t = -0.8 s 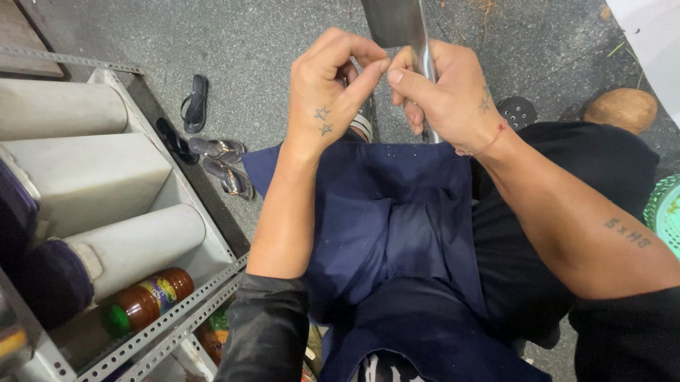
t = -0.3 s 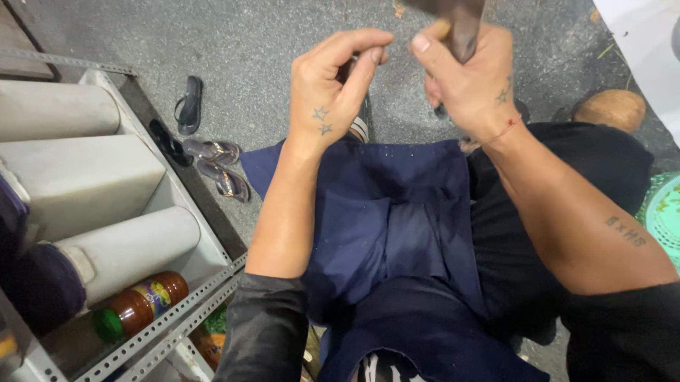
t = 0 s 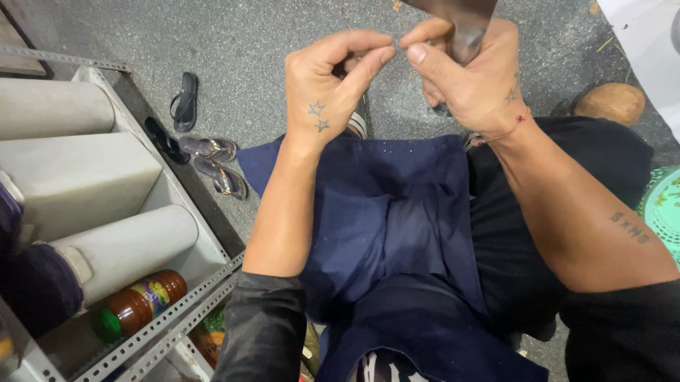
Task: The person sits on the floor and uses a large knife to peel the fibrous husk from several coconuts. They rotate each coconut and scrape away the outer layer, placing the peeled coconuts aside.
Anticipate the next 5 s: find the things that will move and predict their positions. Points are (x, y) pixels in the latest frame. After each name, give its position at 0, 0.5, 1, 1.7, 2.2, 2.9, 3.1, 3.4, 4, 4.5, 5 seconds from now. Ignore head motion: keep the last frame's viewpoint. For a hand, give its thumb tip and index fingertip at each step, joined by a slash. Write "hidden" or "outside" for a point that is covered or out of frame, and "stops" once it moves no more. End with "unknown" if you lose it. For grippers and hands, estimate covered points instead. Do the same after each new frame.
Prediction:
large steel knife: (465, 16) outside outside outside outside outside outside (465, 40) outside outside outside
left hand: (387, 51)/(385, 39) (381, 30)/(375, 23) outside (318, 54)/(318, 41) (310, 80)/(309, 66) (299, 114)/(294, 101) (287, 123)/(280, 108) (293, 94)/(289, 84) (372, 24)/(376, 6) outside outside
right hand: (413, 45)/(409, 45) (394, 27)/(404, 30) (523, 0)/outside (489, 20)/(497, 22) outside outside/(496, 0) (511, 0)/(516, 8) (510, 46)/(517, 49) outside (617, 11)/outside (537, 118)/(600, 113)

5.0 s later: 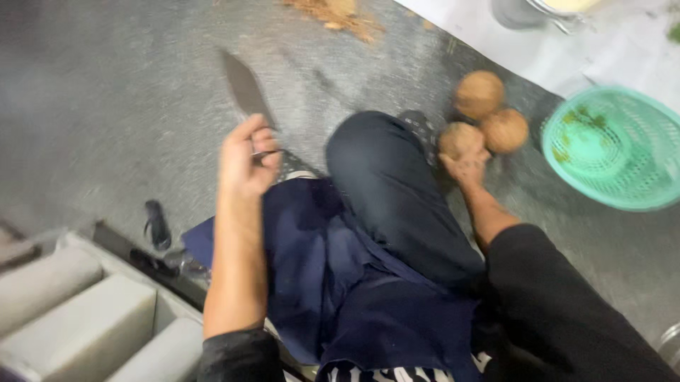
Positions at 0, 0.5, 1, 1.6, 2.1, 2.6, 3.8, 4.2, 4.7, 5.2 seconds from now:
large steel knife: (245, 89) (194, 90) (147, 50) (132, 34) (77, 21) outside (55, 1) outside (212, 162) outside
brown coconut: (461, 143) (461, 155) (390, 142) (204, 158) (168, 142) (114, 151) (168, 168) (100, 145) (124, 80) (171, 56)
brown coconut: (505, 131) (505, 131) (505, 131) (505, 131) (505, 131) (505, 131) (505, 131) (505, 131) (505, 131) (490, 137)
left hand: (257, 118)/(257, 128) (257, 126)/(259, 127) (235, 98)/(246, 72) (254, 183)/(226, 50) (221, 160)/(200, 40) (141, 187)/(158, 71) (178, 114)/(197, 34) (179, 150)/(215, 39) (119, 160)/(180, 79) (139, 130)/(204, 81)
right hand: (439, 156)/(482, 132) (453, 155)/(483, 135) (401, 169)/(460, 60) (285, 175)/(299, 27) (359, 82)/outside (271, 195)/(238, 55) (270, 169)/(300, 19) (181, 159)/outside (485, 76)/(524, 55) (478, 138)/(524, 122)

